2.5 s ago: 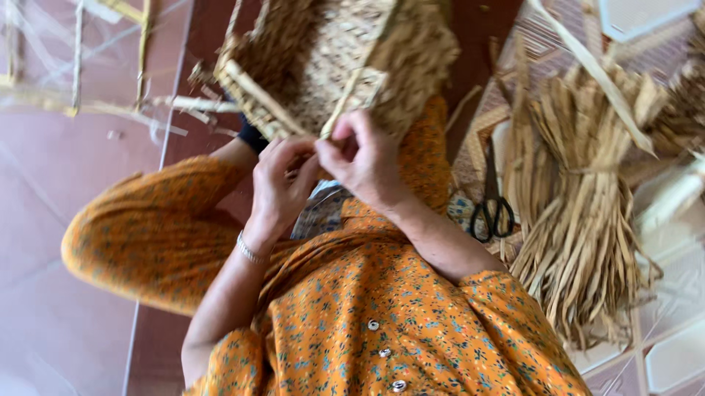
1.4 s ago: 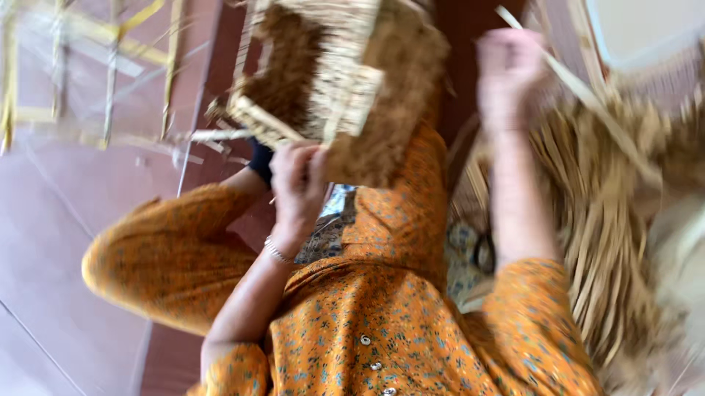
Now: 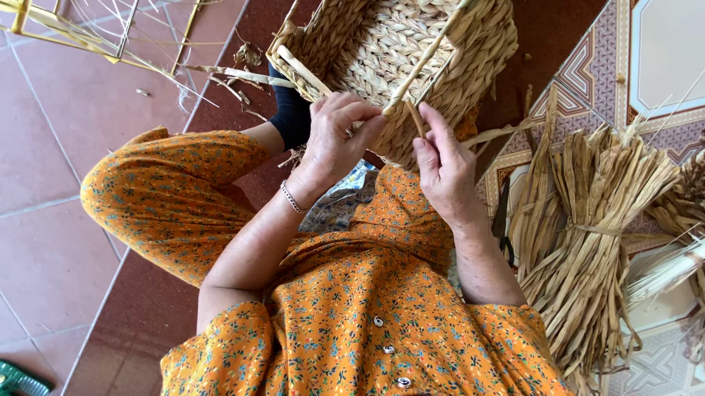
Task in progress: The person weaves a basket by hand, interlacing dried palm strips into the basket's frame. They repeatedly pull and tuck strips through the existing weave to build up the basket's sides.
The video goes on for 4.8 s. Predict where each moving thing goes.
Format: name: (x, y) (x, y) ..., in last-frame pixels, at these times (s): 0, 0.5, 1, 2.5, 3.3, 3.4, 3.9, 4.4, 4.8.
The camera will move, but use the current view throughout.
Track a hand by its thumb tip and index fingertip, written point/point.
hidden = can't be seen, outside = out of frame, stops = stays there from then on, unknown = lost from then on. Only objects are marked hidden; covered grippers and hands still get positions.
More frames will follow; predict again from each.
long dried palm strip: (476, 140) (487, 136) (482, 136) (475, 137) (476, 136) (478, 136) (477, 138) (476, 140) (456, 136)
left hand: (384, 122)/(378, 116) (383, 118)/(382, 110) (380, 122)/(377, 112) (383, 120)/(384, 111) (382, 109)/(384, 110) (382, 109)/(385, 108) (382, 120)/(390, 116) (387, 119)/(392, 117) (349, 108)/(359, 109)
right hand: (416, 138)/(421, 113) (416, 126)/(416, 118) (399, 131)/(403, 117) (396, 115)/(407, 121) (398, 119)/(402, 122) (398, 118)/(403, 121) (399, 121)/(410, 118) (397, 122)/(405, 116) (396, 126)/(404, 120)

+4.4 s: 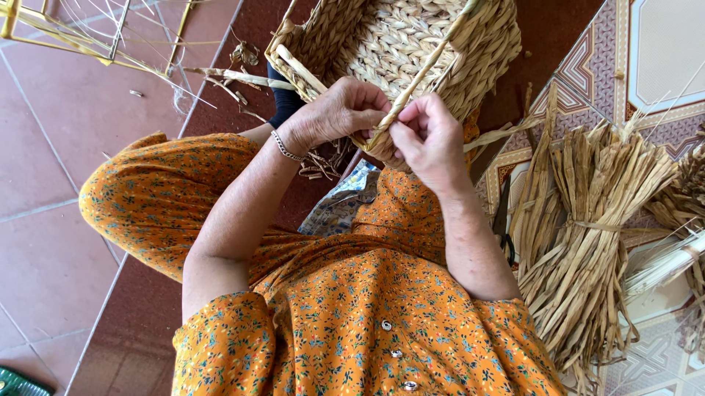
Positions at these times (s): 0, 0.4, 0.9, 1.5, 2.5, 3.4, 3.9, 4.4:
long dried palm strip: (476, 142) (458, 139) (452, 143) (423, 151) (359, 210) (241, 66) (203, 66) (210, 56)
left hand: (386, 119)/(390, 118) (348, 109)/(357, 110) (379, 153)/(382, 141) (381, 137)/(377, 127) (381, 137)/(377, 124) (205, 40)/(216, 42) (99, 21)/outside (136, 46)/(159, 58)
right hand: (396, 123)/(404, 117) (395, 127)/(403, 121) (389, 128)/(407, 123) (416, 153)/(424, 154) (383, 241)/(392, 242) (397, 129)/(405, 132) (396, 136)/(395, 131) (390, 136)/(400, 136)

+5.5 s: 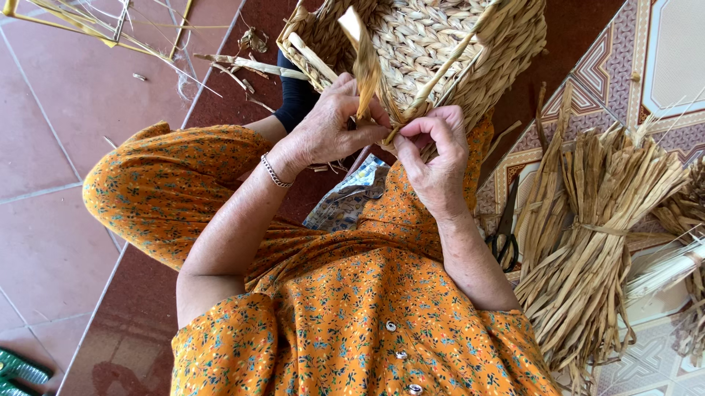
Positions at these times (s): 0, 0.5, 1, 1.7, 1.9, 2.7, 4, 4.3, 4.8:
long dried palm strip: (358, 38) (361, 34) (354, 23) (408, 164) (432, 192) (426, 170) (311, 52) (295, 78) (239, 56)
left hand: (384, 136)/(382, 126) (386, 134)/(385, 128) (387, 130)/(386, 128) (387, 133)/(389, 124) (387, 133)/(393, 118) (403, 130)/(387, 130) (352, 115)/(361, 109) (276, 70)/(277, 69) (197, 37)/(120, 13)
right hand: (399, 136)/(408, 134) (402, 135)/(408, 133) (397, 142)/(405, 129) (451, 213)/(456, 216) (484, 259)/(487, 263) (418, 176)/(428, 164) (458, 94)/(452, 71) (389, 152)/(408, 129) (398, 136)/(408, 138)

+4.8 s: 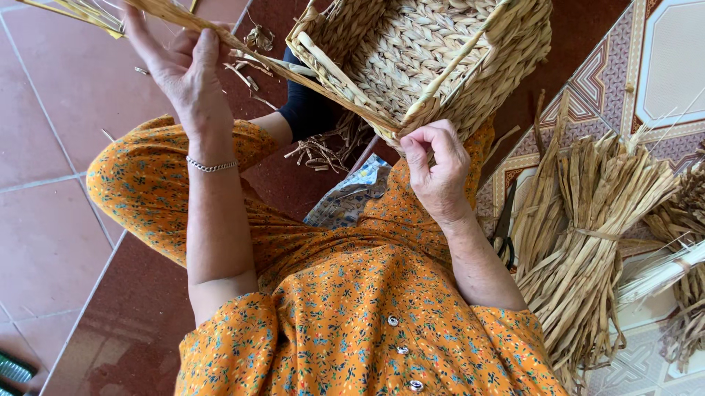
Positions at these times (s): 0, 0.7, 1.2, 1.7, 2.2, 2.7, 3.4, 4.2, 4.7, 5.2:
long dried palm strip: (248, 53) (247, 86) (248, 69) (242, 95) (277, 94) (325, 73) (341, 158) (435, 42) (388, 31) (416, 160)
left hand: (208, 31)/(131, 3) (201, 76)/(195, 76) (224, 67)/(235, 68) (184, 86)/(179, 77) (334, 85)/(340, 88) (386, 124)/(373, 109) (386, 131)/(392, 121) (391, 130)/(397, 117) (392, 129)/(396, 102) (395, 133)/(393, 114)
right hand: (404, 137)/(413, 139) (397, 143)/(406, 142) (414, 133)/(419, 127) (405, 135)/(418, 124) (403, 135)/(419, 127) (401, 136)/(419, 128) (401, 137)/(418, 129) (413, 128)/(410, 131) (397, 143)/(406, 143) (455, 203)/(455, 206)

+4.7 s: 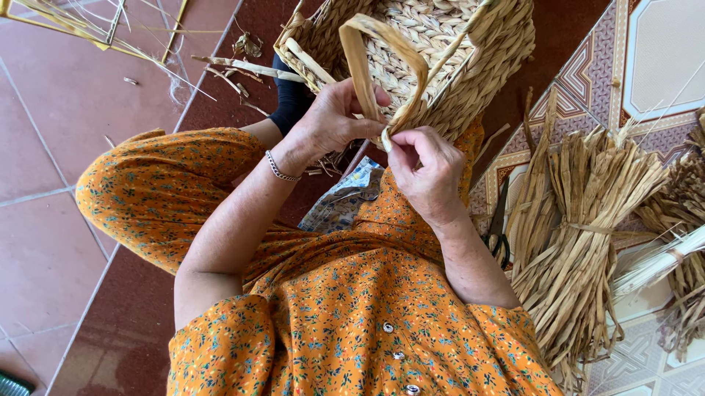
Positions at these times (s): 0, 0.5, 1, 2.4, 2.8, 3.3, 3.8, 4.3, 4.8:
woven rectangular basket: (405, 57) (406, 60) (412, 59) (420, 38) (374, 43) (384, 47) (391, 40) (402, 33) (391, 44)
long dried palm strip: (374, 27) (409, 156) (430, 191) (424, 173) (424, 173) (479, 142) (508, 138) (411, 173) (331, 1)
left hand: (382, 126)/(386, 99) (385, 130)/(382, 112) (383, 134)/(383, 120) (369, 105)/(362, 84) (412, 125)/(383, 122) (421, 113)/(405, 83) (475, 87)/(460, 74) (473, 105)/(482, 78) outside
right hand: (388, 141)/(397, 140) (449, 198)/(449, 201) (476, 252)/(481, 244) (411, 151)/(470, 97) (477, 117)/(475, 66) (483, 113)/(485, 110) (513, 130)/(510, 135) (444, 204)/(450, 191) (464, 75)/(476, 42)

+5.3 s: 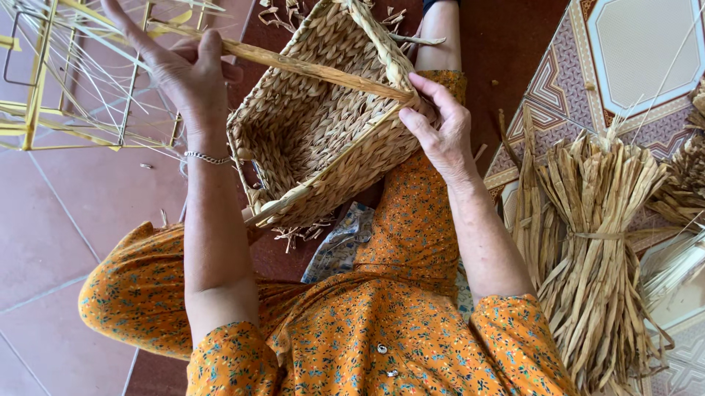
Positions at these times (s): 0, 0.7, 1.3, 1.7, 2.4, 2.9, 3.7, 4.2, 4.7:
long dried palm strip: (275, 61) (321, 18) (363, 20) (343, 11) (433, 175) (418, 163) (397, 196) (311, 69) (293, 63)
left hand: (207, 35)/(167, 24) (351, 63)/(363, 77) (391, 111)/(393, 82) (387, 107)/(388, 90) (395, 121)/(395, 105) (399, 116)/(391, 108) (403, 128)/(408, 109) (303, 58)/(315, 59) (261, 25)/outside
right hand: (404, 113)/(410, 77) (400, 115)/(424, 84) (394, 118)/(406, 113) (388, 119)/(399, 117) (471, 222)/(471, 228) (404, 158)/(413, 164) (433, 167)/(422, 169) (401, 112)/(409, 99) (396, 124)/(410, 100)

